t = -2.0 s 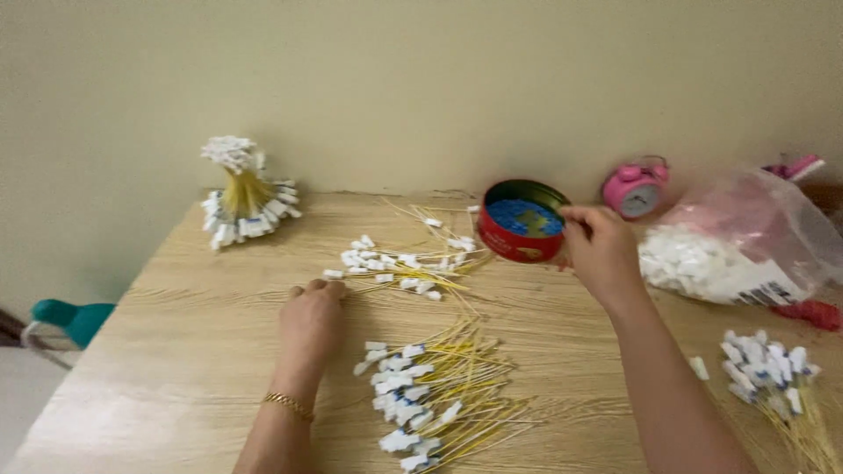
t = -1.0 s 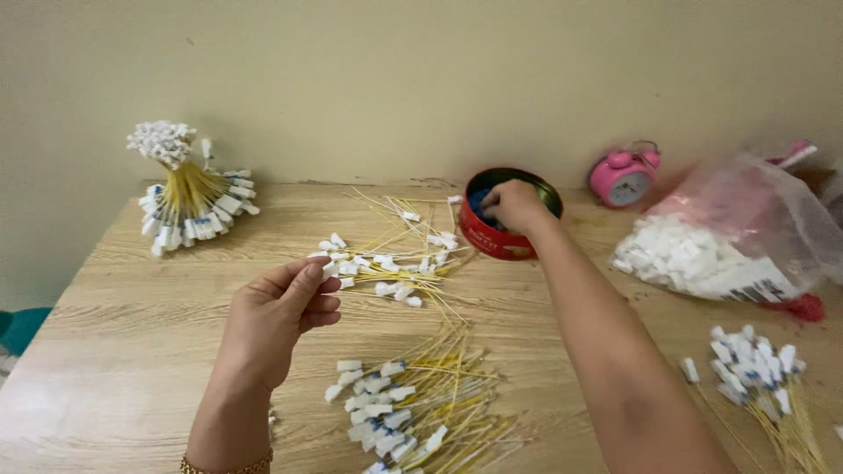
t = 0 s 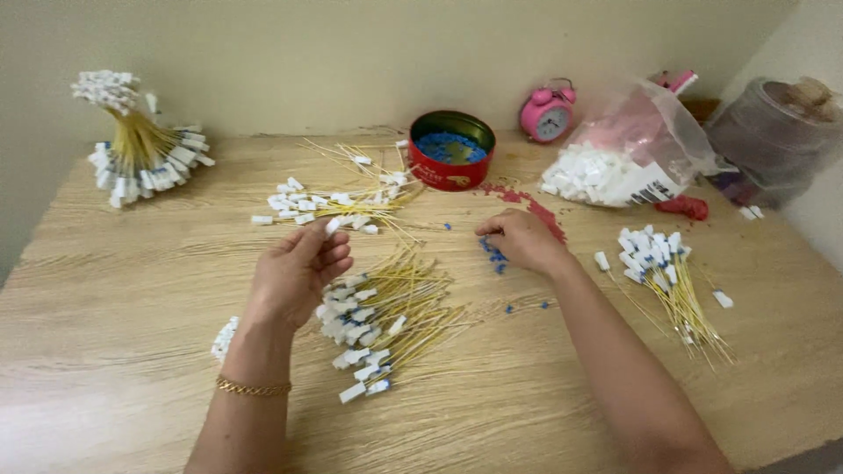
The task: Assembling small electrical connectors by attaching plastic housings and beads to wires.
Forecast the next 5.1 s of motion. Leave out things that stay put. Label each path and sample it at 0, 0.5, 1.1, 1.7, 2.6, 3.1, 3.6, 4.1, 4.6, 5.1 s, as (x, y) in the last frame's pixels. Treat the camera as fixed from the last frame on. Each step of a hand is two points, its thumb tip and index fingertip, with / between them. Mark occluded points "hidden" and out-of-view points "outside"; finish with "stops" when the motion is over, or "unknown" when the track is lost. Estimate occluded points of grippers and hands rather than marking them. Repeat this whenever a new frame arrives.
yellow wire pair with white connector: (345, 219) (358, 216) (383, 201) (381, 199) (347, 266) hidden hidden hidden hidden hidden
yellow wire pair with white connector: hidden hidden hidden hidden hidden hidden (322, 185) (332, 194) (376, 209) (382, 206)
left hand: (319, 224)/(335, 227) (330, 222)/(350, 227) (354, 217)/(369, 214) (362, 222)/(375, 216) (331, 260)/(342, 259) (307, 225)/(306, 220) (314, 199)/(314, 194) (340, 220)/(346, 212) (382, 229)/(388, 223) (386, 233)/(393, 218)
right hand: (484, 241)/(477, 232) (442, 226)/(449, 224) (388, 219)/(380, 212) (377, 213)/(371, 210) (410, 211)/(402, 199) (495, 200)/(498, 196) (479, 237)/(484, 235) (471, 238)/(478, 234) (382, 219)/(380, 214) (382, 214)/(377, 206)

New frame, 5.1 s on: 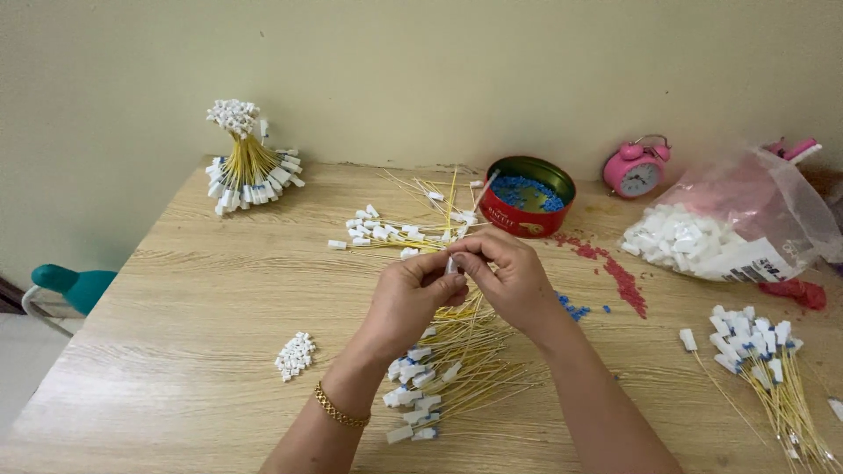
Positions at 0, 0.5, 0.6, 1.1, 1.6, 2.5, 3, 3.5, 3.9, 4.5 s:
yellow wire pair with white connector: (456, 248) (447, 248) (450, 252) (417, 299) (417, 299) (417, 299) hidden hidden hidden hidden
yellow wire pair with white connector: (348, 245) (348, 245) (348, 245) (348, 245) (343, 243) (359, 201) (472, 231) (463, 233) (452, 241) (402, 306)
left hand: (457, 275)/(465, 261) (444, 269)/(455, 261) (444, 275)/(456, 267) (387, 282)/(387, 267) (333, 249)/(336, 229) (352, 191)/(364, 191) (440, 247)/(458, 254) (458, 255)/(471, 252) (442, 253)/(454, 248) (403, 299)/(410, 295)
right hand: (457, 258)/(453, 249) (451, 265)/(439, 258) (460, 270)/(444, 261) (556, 300)/(563, 296) (549, 305)/(556, 302) (486, 255)/(478, 251) (474, 246)/(466, 240) (466, 250)/(457, 243) (454, 261)/(443, 245) (564, 287)/(570, 285)

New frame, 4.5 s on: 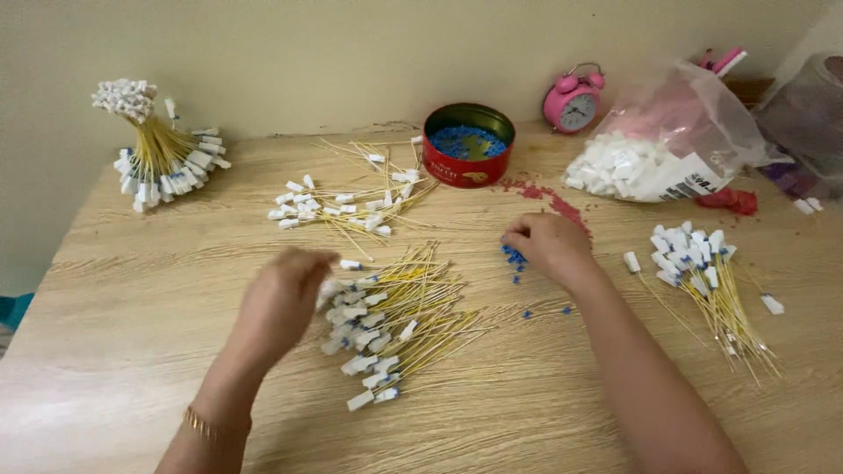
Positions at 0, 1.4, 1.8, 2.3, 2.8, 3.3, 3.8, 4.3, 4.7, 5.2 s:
yellow wire pair with white connector: hidden (354, 216) (362, 214) (380, 201) (382, 209) (377, 209) hidden hidden hidden hidden
left hand: (335, 279)/(343, 273) (354, 231)/(353, 210) (342, 228)/(350, 214) (367, 222)/(379, 209) (377, 225)/(385, 213) (363, 225)/(372, 214) (312, 265)/(325, 248) (331, 211)/(337, 211) (344, 207)/(338, 203) (333, 211)/(337, 201)
right hand: (505, 239)/(512, 236) (504, 243)/(505, 238) (498, 222)/(500, 222) (389, 209)/(383, 200) (386, 215)/(378, 209) (375, 233)/(363, 214) (476, 201)/(469, 189) (551, 238)/(545, 226) (505, 249)/(508, 242) (487, 253)/(504, 250)

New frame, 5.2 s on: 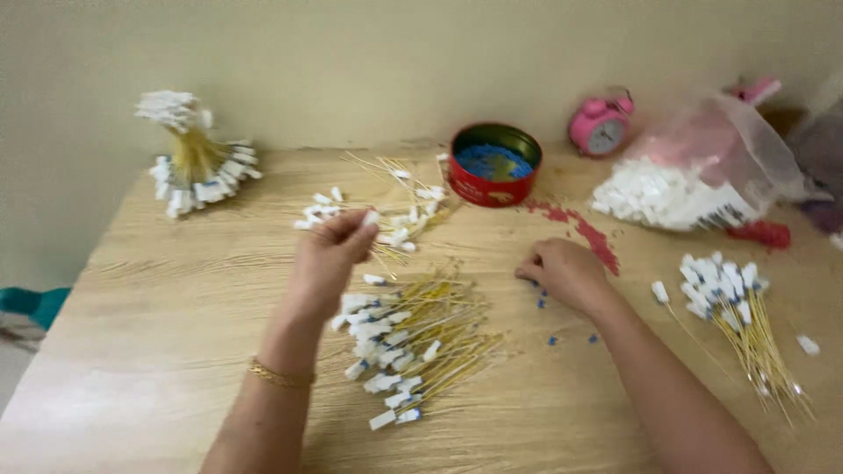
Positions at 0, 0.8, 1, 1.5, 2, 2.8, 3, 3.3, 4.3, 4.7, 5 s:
yellow wire pair with white connector: (375, 211) (417, 213) (412, 222) (410, 216) (412, 222) (406, 228) (427, 240) (383, 302) hidden hidden hidden
yellow wire pair with white connector: hidden hidden hidden hidden hidden hidden hidden hidden (411, 231) (432, 218) (424, 225)
left hand: (372, 224)/(375, 215) (401, 246)/(405, 234) (409, 246)/(412, 235) (401, 235)/(405, 226) (407, 241)/(409, 231) (403, 242)/(405, 230) (404, 256)/(408, 248) (385, 315)/(385, 297) (402, 240)/(394, 234) (420, 251)/(422, 233) (420, 254)/(419, 240)
right hand: (518, 273)/(535, 270) (417, 232)/(407, 226) (418, 231)/(408, 225) (414, 238)/(401, 221) (416, 231)/(409, 223) (412, 253)/(398, 228) (450, 245)/(436, 226) (537, 246)/(540, 244) (489, 236)/(488, 227) (428, 235)/(421, 226) (423, 239)/(416, 230)

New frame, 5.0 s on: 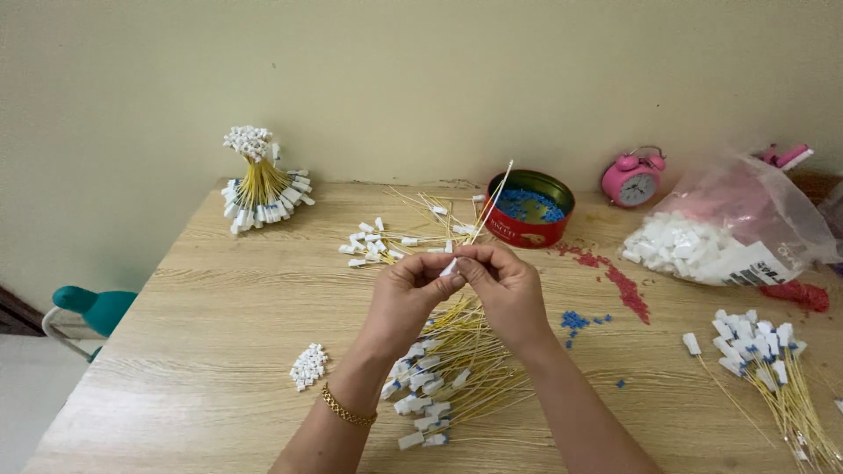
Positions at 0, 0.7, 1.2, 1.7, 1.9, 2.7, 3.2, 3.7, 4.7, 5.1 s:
yellow wire pair with white connector: hidden hidden hidden hidden (434, 224) (439, 236) (461, 264) (464, 269) (494, 279) (487, 275)
left hand: (458, 275)/(458, 264) (436, 271)/(438, 261) (423, 284)/(422, 274) (448, 268)/(443, 264) (441, 227)/(428, 228) (432, 255)/(431, 248) (454, 291)/(458, 280) (453, 295)/(459, 286) (488, 310)/(494, 296) (478, 299)/(487, 287)
right hand: (462, 263)/(456, 254) (458, 276)/(444, 257) (567, 302)/(568, 275) (591, 305)/(588, 296) (581, 303)/(577, 302) (571, 339)/(576, 330) (539, 310)/(546, 308) (555, 342)/(559, 336) (498, 296)/(492, 289) (487, 299)/(476, 279)

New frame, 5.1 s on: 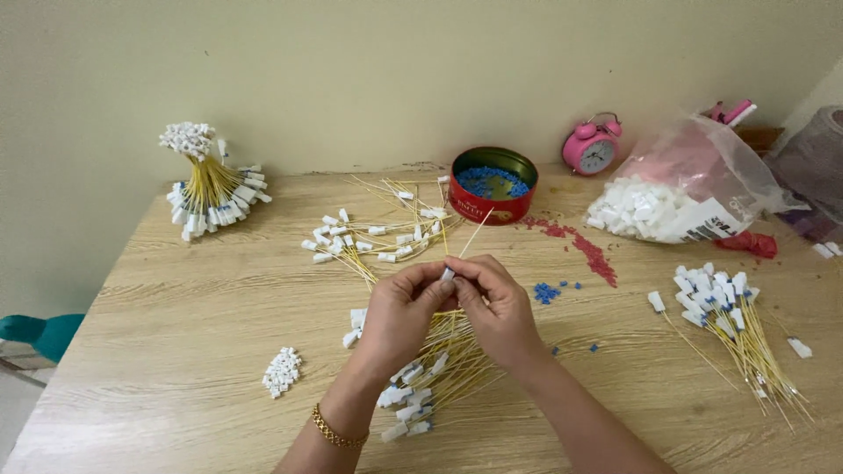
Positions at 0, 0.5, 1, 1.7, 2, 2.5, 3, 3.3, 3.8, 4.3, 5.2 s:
yellow wire pair with white connector: (454, 258) (430, 304) hidden hidden hidden hidden hidden hidden hidden hidden hidden
yellow wire pair with white connector: hidden hidden hidden (382, 212) (407, 216) (443, 238) (436, 251) (433, 257) (424, 251) (425, 262) hidden
left hand: (448, 283)/(456, 270) (424, 304)/(425, 302) (369, 237)/(371, 225) (377, 215)/(369, 213) (400, 230)/(395, 229) (426, 264)/(429, 248) (431, 283)/(433, 262) (435, 291)/(434, 268) (429, 281)/(425, 264) (419, 283)/(420, 263) (429, 228)/(405, 227)
right hand: (457, 282)/(444, 263) (481, 311)/(466, 293) (601, 325)/(598, 314) (581, 350)/(582, 344) (572, 326)/(575, 323) (443, 262)/(438, 253) (441, 263)/(433, 255) (434, 271)/(430, 265) (431, 271)/(419, 258) (451, 271)/(430, 256) (562, 306)/(558, 301)

